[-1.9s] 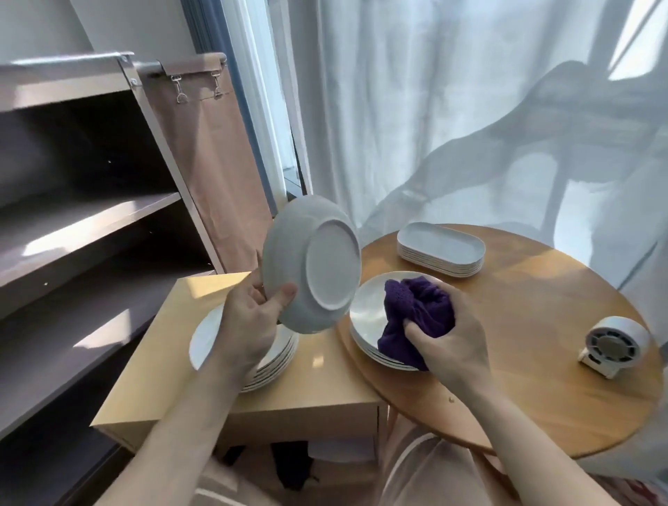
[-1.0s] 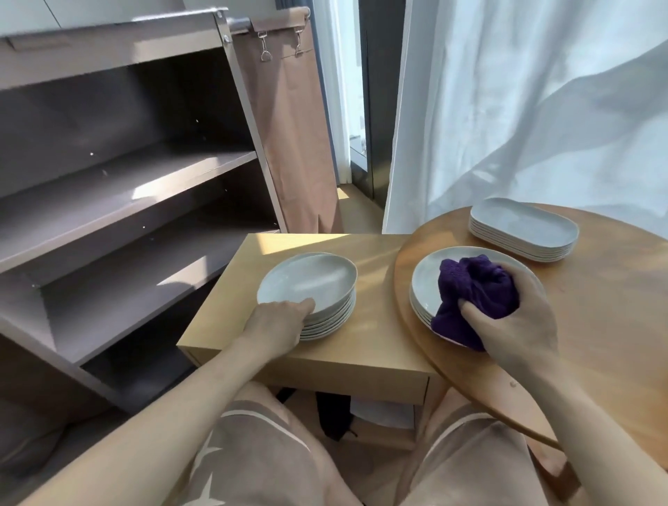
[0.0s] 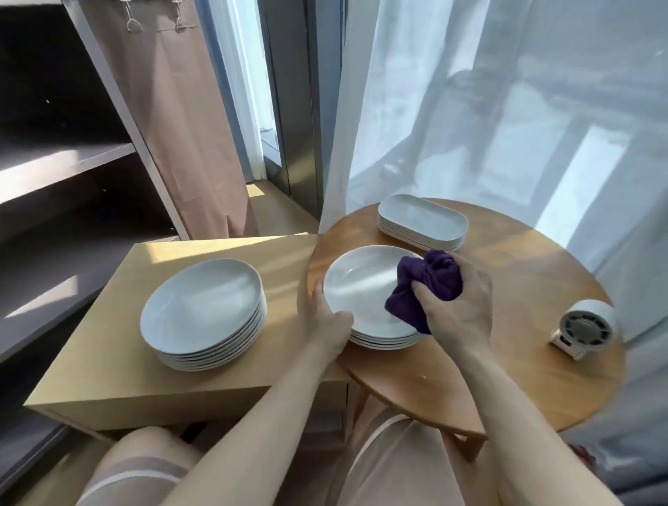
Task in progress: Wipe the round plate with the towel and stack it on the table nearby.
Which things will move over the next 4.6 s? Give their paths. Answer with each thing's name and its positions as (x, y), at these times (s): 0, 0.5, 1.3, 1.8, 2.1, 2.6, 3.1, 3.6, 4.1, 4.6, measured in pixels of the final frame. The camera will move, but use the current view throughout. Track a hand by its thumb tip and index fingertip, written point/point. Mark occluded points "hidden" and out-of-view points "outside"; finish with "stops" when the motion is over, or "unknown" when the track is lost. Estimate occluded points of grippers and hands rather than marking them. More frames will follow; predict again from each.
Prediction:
purple towel: (424, 286) (403, 299) (356, 282) (409, 288) (411, 317) (360, 305) (351, 283) (396, 277) (406, 315) (357, 304)
left hand: (347, 320)/(332, 277) (353, 328)/(337, 286) (343, 303)/(335, 275) (343, 307)/(341, 271) (343, 304)/(340, 271) (335, 284)/(336, 267) (346, 294)/(336, 271) (345, 307)/(338, 275) (344, 304)/(340, 274) (332, 283)/(340, 271)
right hand: (417, 283)/(442, 253) (399, 302)/(410, 264) (343, 287)/(361, 263) (394, 290)/(409, 271) (404, 320)/(411, 300) (347, 310)/(352, 289) (339, 295)/(350, 268) (385, 282)/(401, 260) (400, 320)/(407, 292) (351, 307)/(352, 279)

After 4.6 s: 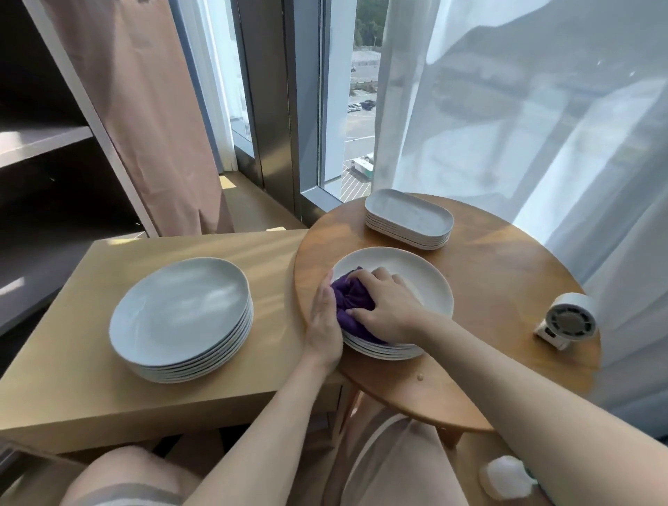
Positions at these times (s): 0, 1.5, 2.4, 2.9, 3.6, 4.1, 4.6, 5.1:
purple towel: (354, 304) (386, 329) (358, 263) (423, 272) (349, 297) (349, 270) (402, 275) (396, 315)
left hand: (330, 283)/(333, 269) (330, 296)/(336, 270) (332, 300)/(335, 271) (334, 298)/(339, 272) (331, 292)/(331, 272) (334, 297)/(332, 272) stops
right hand: (347, 307)/(347, 277) (374, 331)/(376, 314) (352, 276)/(366, 250) (417, 288)/(411, 260) (349, 306)/(341, 281) (346, 283)/(350, 254) (400, 280)/(402, 258) (400, 324)/(399, 306)

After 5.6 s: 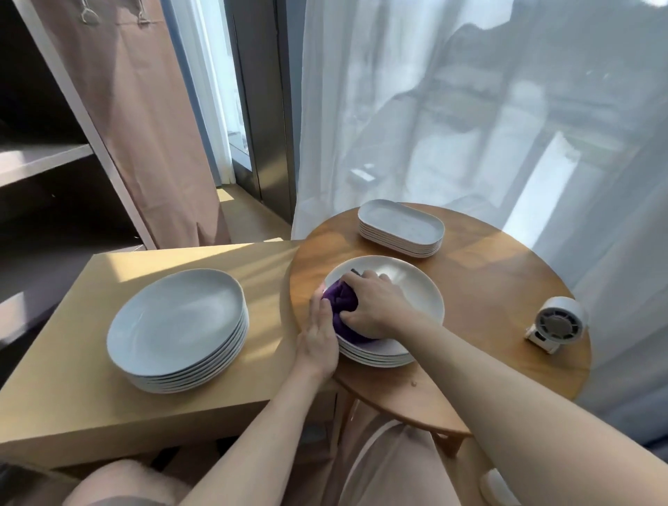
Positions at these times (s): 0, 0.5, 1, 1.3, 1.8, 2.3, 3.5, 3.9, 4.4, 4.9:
purple towel: (343, 309) (355, 277) (378, 310) (403, 302) (425, 287) (433, 277) (467, 281) (467, 282) (458, 281) (459, 278)
round white plate: (383, 305) (383, 305) (383, 305) (383, 305) (385, 306) (387, 302) (373, 270) (373, 292) (368, 303) (382, 301)
left hand: (323, 296)/(324, 278) (334, 316)/(329, 281) (334, 314)/(329, 279) (334, 311)/(326, 280) (369, 353)/(378, 349) (364, 343)/(378, 340) (321, 259)/(334, 255) (322, 283)/(331, 269) (314, 295)/(315, 287) (327, 286)/(331, 282)
right hand: (340, 312)/(341, 288) (346, 283)/(363, 261) (377, 313)/(389, 293) (400, 300)/(406, 275) (421, 279)/(432, 259) (430, 269)/(445, 259) (476, 261)/(476, 271) (473, 260)/(474, 268) (462, 259)/(466, 266) (464, 259)/(471, 265)

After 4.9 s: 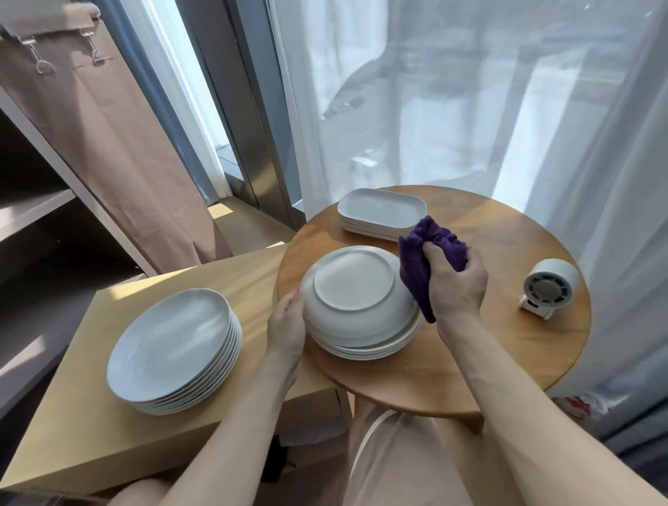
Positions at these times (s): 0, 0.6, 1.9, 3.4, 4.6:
purple towel: (428, 261) (368, 281) (346, 261) (297, 300) (405, 281)
left hand: (302, 289)/(309, 284) (322, 293)/(302, 274) (311, 303)/(305, 284) (267, 298)/(305, 282) (333, 294)/(302, 279)
right hand: (428, 242)/(439, 245) (364, 287)/(377, 255) (340, 262)/(353, 240) (286, 299)/(295, 271) (395, 280)/(412, 258)

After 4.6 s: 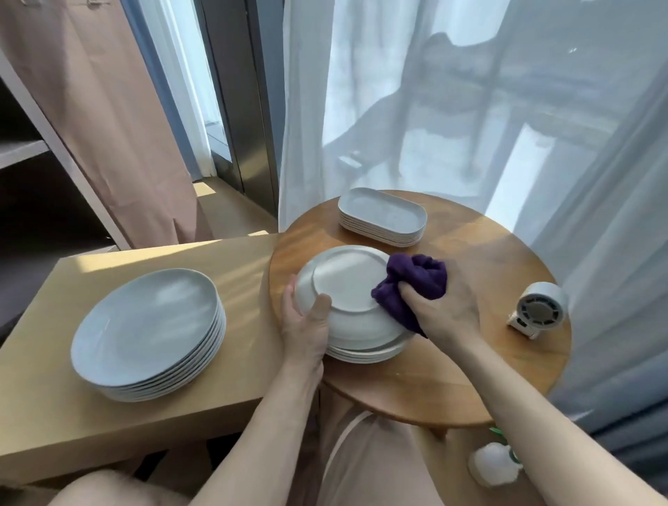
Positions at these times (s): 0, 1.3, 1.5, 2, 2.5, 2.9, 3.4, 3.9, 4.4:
purple towel: (409, 287) (320, 240) (359, 234) (417, 305) (342, 322) (286, 270) (354, 236) (379, 275) (345, 297)
left hand: (337, 292)/(300, 273) (335, 299)/(294, 279) (338, 298)/(288, 278) (335, 295)/(302, 275) (295, 276)/(318, 270) (261, 274)/(291, 265) (329, 294)/(295, 268) (327, 290)/(279, 267) (308, 278)/(318, 272)
right hand: (401, 284)/(418, 264) (316, 237)/(319, 228) (353, 227)/(361, 224) (408, 305)/(416, 282) (333, 330)/(335, 294) (276, 264)/(283, 239) (350, 229)/(359, 218) (375, 274)/(388, 252) (340, 307)/(353, 271)

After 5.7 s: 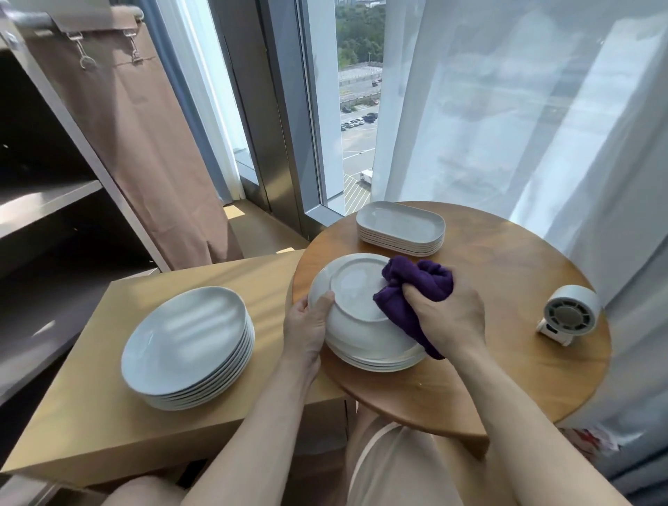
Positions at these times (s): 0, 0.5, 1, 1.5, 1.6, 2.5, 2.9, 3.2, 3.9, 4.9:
purple towel: (413, 296) (415, 293) (408, 289) (396, 291) (391, 294) (354, 320) (346, 326) (353, 325) (396, 299) (390, 321)
round white plate: (365, 306) (363, 303) (359, 299) (309, 271) (306, 275) (211, 316) (192, 334) (187, 336) (183, 336) (180, 337)
left hand: (334, 293)/(330, 292) (349, 292)/(318, 292) (345, 289)/(316, 277) (312, 273)/(278, 248) (310, 276)/(274, 249) (208, 356)/(209, 335) (184, 385)/(194, 362) (197, 366)/(201, 350) (215, 366)/(207, 362) (339, 335)/(324, 293)
right hand: (406, 286)/(422, 270) (410, 288)/(424, 270) (403, 289)/(418, 266) (389, 290)/(407, 265) (383, 294)/(400, 268) (342, 324)/(355, 294) (337, 332)/(347, 301) (343, 328)/(353, 299) (387, 296)/(402, 271) (390, 322)/(386, 294)

